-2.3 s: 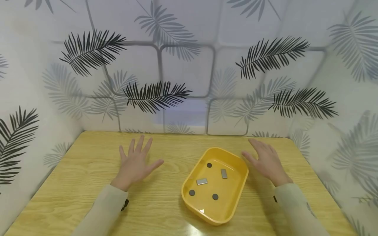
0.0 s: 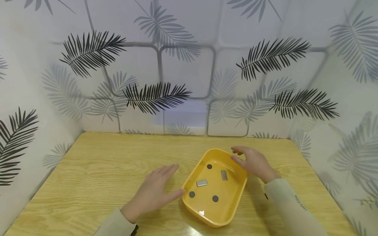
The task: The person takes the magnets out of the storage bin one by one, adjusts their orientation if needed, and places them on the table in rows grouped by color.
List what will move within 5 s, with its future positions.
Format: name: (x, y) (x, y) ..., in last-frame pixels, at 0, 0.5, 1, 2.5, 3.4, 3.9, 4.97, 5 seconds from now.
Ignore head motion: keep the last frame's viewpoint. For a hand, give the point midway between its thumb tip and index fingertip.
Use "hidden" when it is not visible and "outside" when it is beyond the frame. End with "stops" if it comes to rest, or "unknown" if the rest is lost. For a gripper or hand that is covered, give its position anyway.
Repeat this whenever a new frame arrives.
yellow plastic storage bin: (215, 187) (215, 187) (215, 187) (217, 178) (217, 173) stops
left hand: (183, 173) (187, 179) (189, 180) (188, 165) (188, 154) (186, 152) (191, 168) (191, 168)
right hand: (229, 150) (228, 152) (229, 153) (237, 153) (241, 154) (241, 147) (237, 149) (237, 149)

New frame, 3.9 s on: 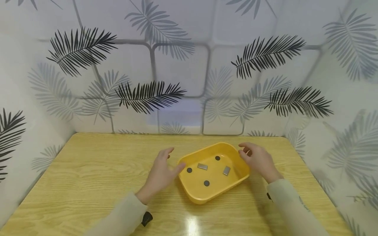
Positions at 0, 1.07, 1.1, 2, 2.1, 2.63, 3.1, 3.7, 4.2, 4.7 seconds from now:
yellow plastic storage bin: (213, 172) (213, 173) (213, 173) (215, 170) (215, 170) (218, 168) (220, 167) stops
left hand: (181, 153) (186, 168) (186, 168) (186, 160) (187, 159) (189, 155) (191, 153) (192, 152) (195, 151) (208, 151)
right hand: (236, 146) (232, 148) (232, 148) (238, 149) (238, 150) (242, 151) (246, 153) stops

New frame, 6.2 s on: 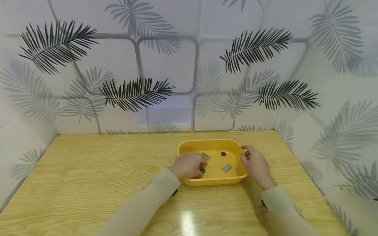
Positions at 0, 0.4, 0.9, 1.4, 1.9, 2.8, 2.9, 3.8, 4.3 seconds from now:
round black magnet: (203, 171) (203, 171) (204, 172) (207, 168) (209, 162) (196, 154) (194, 153) (175, 150) (164, 153)
left hand: (203, 169) (205, 169) (205, 168) (207, 166) (209, 160) (196, 152) (195, 151) (177, 148) (168, 152)

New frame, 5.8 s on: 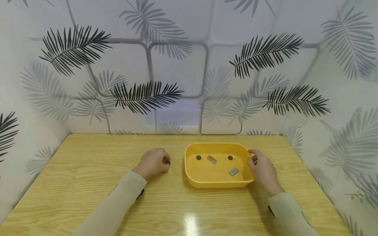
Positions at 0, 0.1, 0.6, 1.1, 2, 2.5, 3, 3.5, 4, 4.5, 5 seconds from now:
round black magnet: (198, 157) (198, 157) (198, 157) (198, 157) (198, 157) (202, 161) (205, 164) (208, 167) (208, 167) (209, 171) (211, 173)
left hand: (172, 161) (171, 160) (175, 155) (189, 151) (204, 158) (206, 161) (208, 164) (212, 166) (208, 163) (209, 169) (209, 171)

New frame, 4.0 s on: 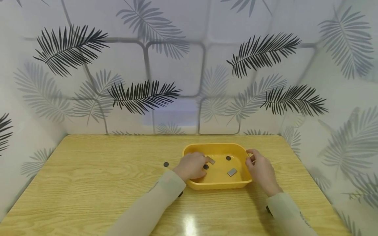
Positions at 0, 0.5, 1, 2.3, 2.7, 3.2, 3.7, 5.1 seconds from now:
round black magnet: (206, 167) (207, 171) (208, 173) (207, 161) (204, 158) (193, 154) (178, 152) (152, 163)
left hand: (206, 163) (207, 169) (207, 171) (206, 158) (203, 156) (193, 152) (179, 149) (156, 160)

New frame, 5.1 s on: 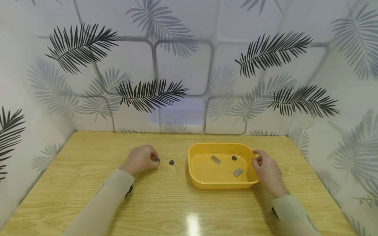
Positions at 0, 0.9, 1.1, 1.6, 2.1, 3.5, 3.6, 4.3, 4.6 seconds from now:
left hand: (162, 158) (162, 160) (162, 160) (165, 156) (179, 150) (217, 155) (221, 157) (231, 161) (234, 161)

